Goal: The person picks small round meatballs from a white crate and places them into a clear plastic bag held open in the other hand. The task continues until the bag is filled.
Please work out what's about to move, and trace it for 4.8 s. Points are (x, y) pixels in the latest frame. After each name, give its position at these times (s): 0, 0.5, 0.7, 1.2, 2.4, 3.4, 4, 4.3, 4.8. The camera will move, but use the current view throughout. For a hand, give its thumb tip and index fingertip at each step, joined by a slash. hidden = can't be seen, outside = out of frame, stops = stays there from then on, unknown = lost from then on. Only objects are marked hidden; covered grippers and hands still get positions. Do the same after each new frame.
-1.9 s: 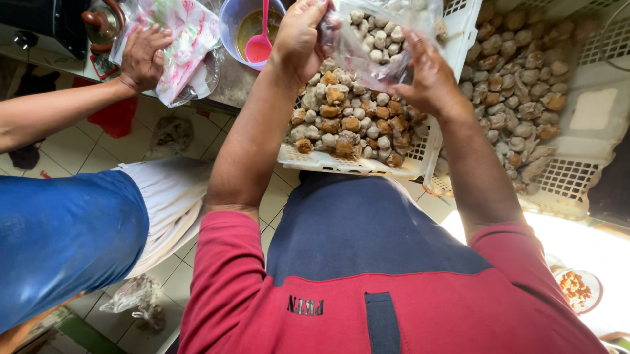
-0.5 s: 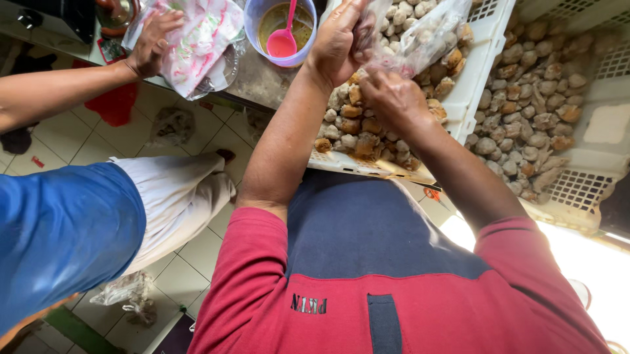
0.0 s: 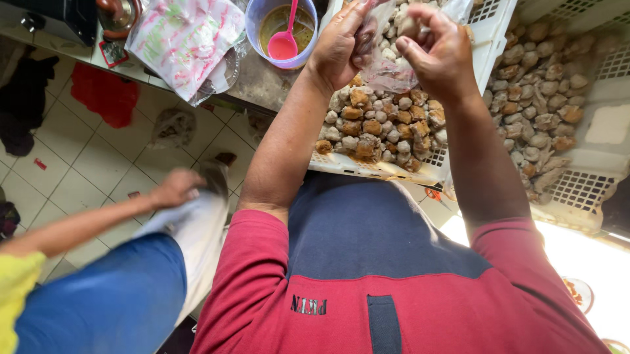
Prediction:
left hand: outside (363, 7)/(362, 25) (362, 3)/(364, 20) (358, 6)/(363, 16) (360, 10)/(365, 22) (362, 9)/(370, 17) (362, 7)/(385, 3) (364, 3)/(388, 1) (361, 8)/(380, 8)
right hand: (406, 45)/(408, 25) (385, 102)/(380, 101) (381, 111)/(375, 104) (399, 66)/(403, 68) (403, 139)/(395, 135) (382, 124)/(374, 120) (420, 54)/(417, 54) (407, 110)/(402, 109) (408, 70)/(408, 71)

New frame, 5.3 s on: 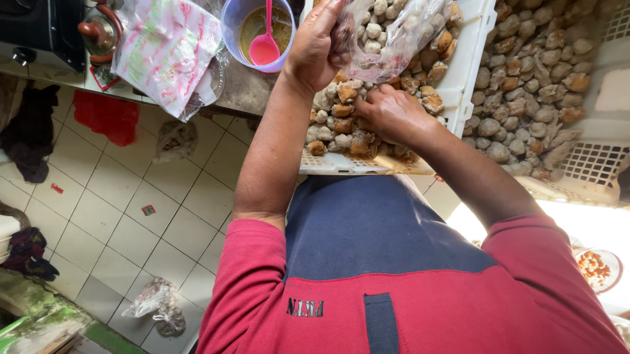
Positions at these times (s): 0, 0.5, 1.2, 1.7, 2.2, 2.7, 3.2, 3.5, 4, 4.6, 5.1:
clear plastic bag of meatballs: (389, 37) (383, 43) (379, 42) (386, 57) (384, 52) (385, 52) (382, 47) (381, 49) (380, 54) (378, 46) (385, 53)
left hand: (335, 0)/outside (336, 2)/(338, 17) (332, 5)/(338, 12) (337, 18)/(337, 28) (337, 12)/(335, 29) (334, 8)/(334, 24) (332, 4)/(332, 22) (329, 3)/(332, 16) (332, 7)/(330, 26) outside/(336, 17) (339, 11)/(340, 25)
right hand: (364, 122)/(363, 112) (416, 54)/(414, 63) (402, 78)/(399, 78) (423, 64)/(431, 69) (383, 134)/(388, 136) (444, 120)/(437, 113) (428, 104)/(428, 103) (417, 82)/(422, 77) (442, 128)/(448, 139) (407, 49)/(405, 35) (405, 147)/(417, 153)

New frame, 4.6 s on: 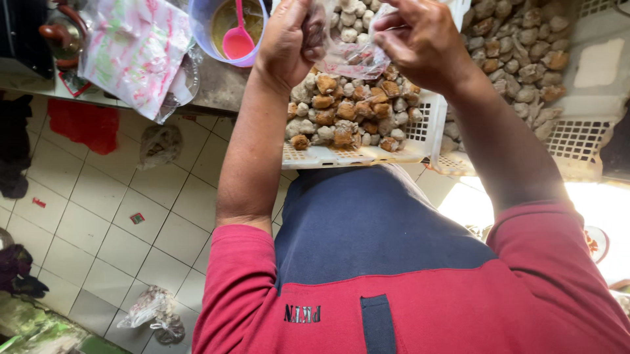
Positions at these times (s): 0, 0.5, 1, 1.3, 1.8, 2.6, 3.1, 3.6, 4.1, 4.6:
clear plastic bag of meatballs: (354, 35) (363, 43) (368, 27) (359, 46) (361, 46) (367, 39) (356, 32) (373, 13) (354, 24) (372, 18)
left hand: outside/(309, 7) (312, 1)/(314, 16) outside outside/(315, 8) (305, 2)/(307, 20) outside/(309, 13) outside/(311, 8) outside/(316, 2) outside/(327, 11) outside/(324, 12)
right hand: (384, 36)/(381, 22) (390, 138)/(402, 143) (387, 87)/(381, 77) (407, 82)/(408, 86) (403, 122)/(413, 124) (415, 116)/(413, 109) (375, 39)/(371, 36) (323, 94)/(322, 94) (344, 33)/(345, 32) (309, 113)/(300, 108)

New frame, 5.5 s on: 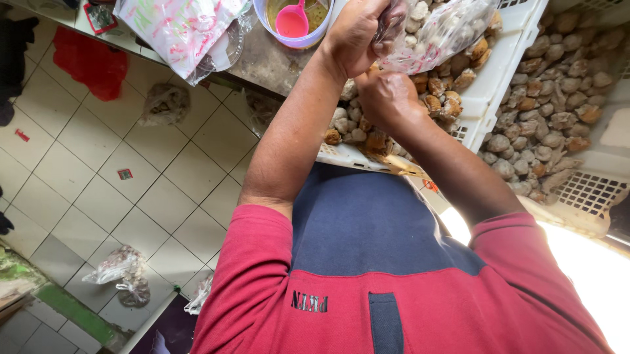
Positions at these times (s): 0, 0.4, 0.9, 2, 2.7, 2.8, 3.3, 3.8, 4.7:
left hand: outside/(388, 16) outside/(386, 13) outside/(385, 18) outside/(396, 16) (396, 3)/(397, 11) (399, 4)/(397, 14) outside/(393, 13) outside/(389, 10) outside/(392, 13)
right hand: (371, 91)/(369, 82) (414, 67)/(412, 62) (362, 114)/(360, 112) (471, 44)/(476, 34) (360, 127)/(361, 127) (369, 118)/(368, 117) (386, 76)/(389, 75) (356, 131)/(349, 123) (371, 108)/(371, 106)

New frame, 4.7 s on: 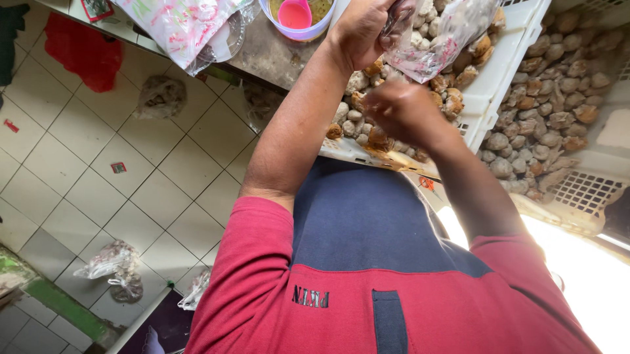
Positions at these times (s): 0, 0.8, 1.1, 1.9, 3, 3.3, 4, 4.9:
clear plastic bag of meatballs: (438, 35) (445, 21) (429, 25) (439, 38) (444, 13) outside outside (449, 5)
left hand: outside/(398, 8) outside outside outside/(406, 7) outside outside outside outside
right hand: (375, 104)/(374, 102) (412, 85)/(398, 71) (462, 10)/outside (352, 138)/(354, 133) (305, 122)/(303, 118) (300, 120)/(299, 115) (302, 115)/(299, 104) (433, 9)/outside

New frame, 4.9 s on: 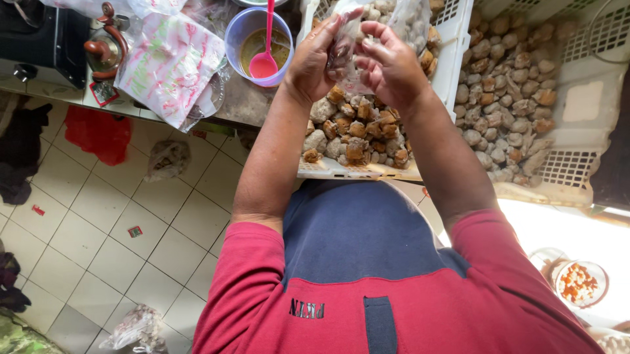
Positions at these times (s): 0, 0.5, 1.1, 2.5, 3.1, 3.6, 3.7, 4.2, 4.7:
clear plastic bag of meatballs: (382, 34) (378, 65) (377, 63) (379, 65) (363, 55) (379, 73) (380, 73) (380, 53) (378, 51)
left hand: (338, 13)/(362, 5) (343, 30)/(339, 49) (340, 29)/(339, 50) (339, 40)/(345, 46) (337, 22)/(346, 29) (340, 43)/(341, 52) (338, 43)/(341, 53) (339, 22)/(347, 32) (335, 18)/(350, 16)
right hand: (372, 40)/(368, 30) (361, 122)/(361, 119) (357, 129)/(348, 119) (334, 113)/(336, 105) (371, 47)/(362, 32) (349, 149)/(356, 150) (345, 163)/(356, 165) (365, 151)/(354, 151) (350, 102)/(352, 102)

